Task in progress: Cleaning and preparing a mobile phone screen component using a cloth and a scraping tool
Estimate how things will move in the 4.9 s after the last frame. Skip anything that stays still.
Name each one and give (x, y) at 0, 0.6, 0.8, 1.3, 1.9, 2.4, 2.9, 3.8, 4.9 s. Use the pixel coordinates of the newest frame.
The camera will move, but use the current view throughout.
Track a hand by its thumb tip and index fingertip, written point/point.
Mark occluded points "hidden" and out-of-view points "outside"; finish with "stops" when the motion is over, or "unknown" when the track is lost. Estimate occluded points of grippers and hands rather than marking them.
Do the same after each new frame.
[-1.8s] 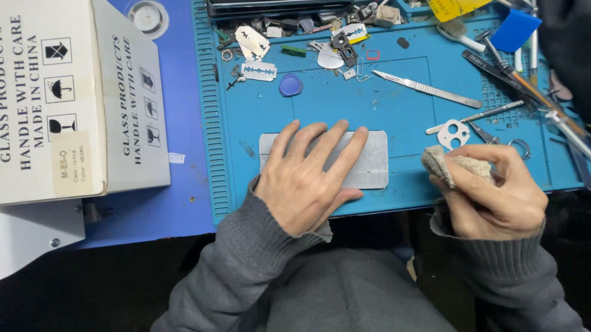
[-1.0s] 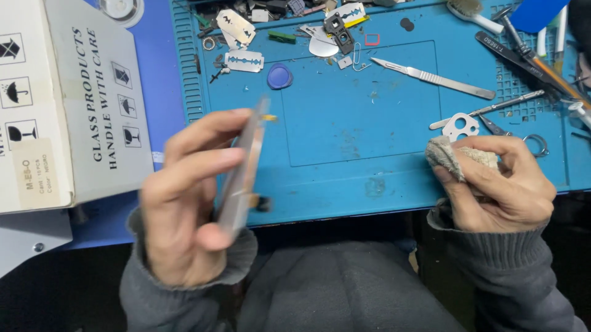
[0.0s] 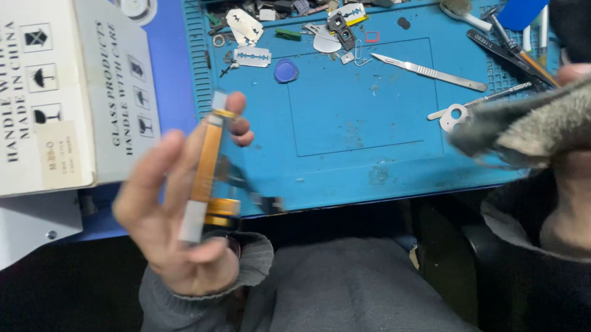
phone screen panel: (207, 171) (144, 214) (107, 226) (112, 234) (183, 227) (141, 243) (132, 228) (199, 214) (320, 157)
dirty beige cloth: (526, 127) (300, 104) (452, 294) (490, 210) outside (549, 321) (487, 232) (369, 119) (476, 146)
left hand: (200, 247)/(181, 140) (136, 231)/(142, 176) (104, 241)/(100, 186) (126, 258)/(134, 207) (196, 238)/(229, 214) (140, 248)/(143, 201) (148, 247)/(107, 179) (215, 226)/(228, 184) (352, 150)/(395, 134)
right hand: (543, 166)/(537, 92) (328, 107)/(300, 105) (332, 111)/(299, 113) (322, 141)/(276, 146) (455, 162)/(435, 171) (544, 306)/(536, 323) (361, 143)/(370, 136) (370, 144)/(341, 137) (472, 189)/(473, 143)

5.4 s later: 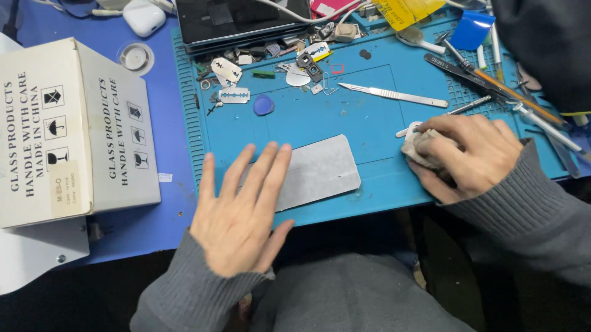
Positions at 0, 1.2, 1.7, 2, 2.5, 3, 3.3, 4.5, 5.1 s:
phone screen panel: (294, 177) (309, 168) stops
dirty beige cloth: (427, 151) (447, 160) (395, 231) (399, 262) (378, 246) (384, 234) (415, 250) (362, 169) (373, 173)
left hand: (288, 221)/(289, 148) (324, 183)/(352, 169) (376, 279)/(375, 206) (351, 238)/(374, 209) (361, 233)/(374, 221) (362, 218)/(366, 209) (376, 252)/(388, 237) (350, 185)/(331, 136) (349, 186)/(333, 137)
right hand: (409, 162)/(430, 150) (435, 161)/(446, 153) (448, 225)/(432, 218) (420, 235)/(413, 226) (398, 249)/(389, 235) (371, 232)/(380, 227) (460, 234)/(448, 238) (377, 178)/(363, 163) (379, 183)/(370, 161)

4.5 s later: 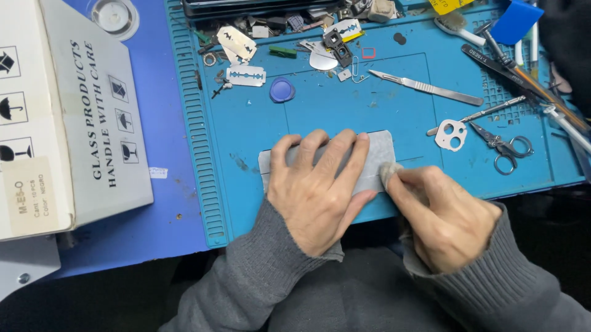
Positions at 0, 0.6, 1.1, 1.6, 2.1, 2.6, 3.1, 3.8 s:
dirty beige cloth: (391, 175) (400, 179) (398, 169) (388, 146) (381, 132) (383, 142) (386, 153) (385, 188)
right hand: (409, 187)/(391, 168) (406, 190)/(395, 165) (408, 182)/(392, 159) (402, 169)/(390, 148) (392, 164)/(387, 142) (396, 173)/(387, 144) (392, 193)/(386, 161) (398, 192)/(381, 167)

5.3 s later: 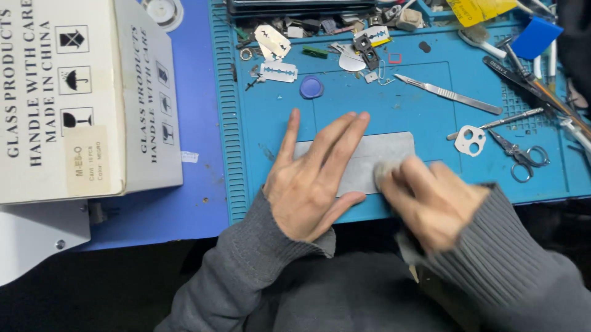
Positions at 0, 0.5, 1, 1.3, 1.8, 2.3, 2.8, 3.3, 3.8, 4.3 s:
dirty beige cloth: (384, 174) (374, 152) (374, 144) (368, 171) (363, 129) (346, 154) (342, 166) (340, 203) (325, 191) (330, 187)
left hand: (370, 195)/(362, 120) (366, 196)/(362, 120) (370, 199)/(365, 120) (369, 201)/(359, 115) (342, 201)/(300, 116) (343, 202)/(285, 117) (337, 201)/(285, 117) (323, 197)/(264, 131) (318, 201)/(279, 136) (320, 205)/(268, 128)
right hand: (400, 195)/(383, 152) (385, 181)/(376, 148) (379, 182)/(369, 145) (368, 210)/(364, 155) (356, 188)/(360, 138) (353, 214)/(344, 155) (354, 217)/(336, 157) (352, 226)/(333, 180) (324, 249)/(318, 167) (346, 234)/(323, 168)

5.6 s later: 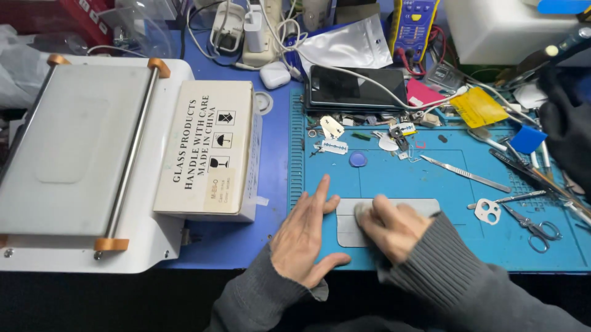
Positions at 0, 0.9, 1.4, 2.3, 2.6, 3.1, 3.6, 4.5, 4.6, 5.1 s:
dirty beige cloth: (364, 212) (350, 235) (356, 230) (343, 203) (346, 207) (350, 202) (356, 240) (427, 237) (386, 243) (396, 242)
left hand: (350, 261)/(325, 180) (349, 247)/(320, 177) (349, 245)/(320, 178) (349, 252)/(322, 180) (348, 260)/(328, 184) (309, 243)/(333, 192) (324, 231)/(349, 200) (315, 229)/(348, 207) stops
right hand: (359, 243)/(353, 208) (356, 283)/(349, 221) (366, 253)/(353, 211) (351, 233)/(338, 207) (359, 236)/(345, 209) (361, 232)/(343, 204) (377, 247)/(359, 242) (411, 247)/(417, 256) (389, 249)/(389, 256) (400, 246)/(400, 263)

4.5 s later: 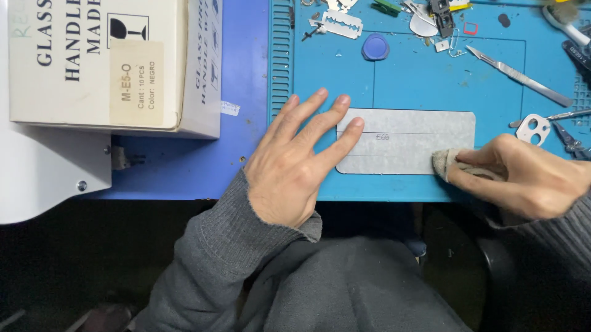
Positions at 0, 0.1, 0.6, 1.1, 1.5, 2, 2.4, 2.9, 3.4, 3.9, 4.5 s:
phone screen panel: (405, 142) (405, 142) (405, 142) (405, 142) (405, 142) (405, 142) (405, 142) (405, 142) (405, 142) (392, 137) (431, 169)
dirty beige cloth: (450, 163) (395, 170) (408, 168) (424, 162) (462, 157) (465, 147) (436, 129) (454, 118) outside outside outside
silver scalpel: (519, 77) (519, 77) (519, 77) (519, 77) (519, 77) (519, 77) (519, 77) (519, 77) (519, 77) (519, 77) (486, 77)
left hand: (307, 152)/(356, 122) (313, 151)/(356, 123) (311, 152)/(358, 121) (314, 151)/(363, 123) (310, 154)/(364, 120) (347, 173)/(340, 90) (349, 173)/(328, 84) (352, 172)/(329, 83) (369, 156)/(384, 101) (397, 168)/(417, 90) (382, 149)/(396, 145)
right hand: (426, 174)/(427, 183) (398, 177)/(395, 183) (412, 173)/(407, 191) (424, 171)/(413, 173) (444, 164)/(459, 177) (444, 145)/(484, 183) (433, 146)/(443, 144) (452, 133)/(459, 138) outside (547, 104)/(566, 65) (483, 78)/(497, 73)

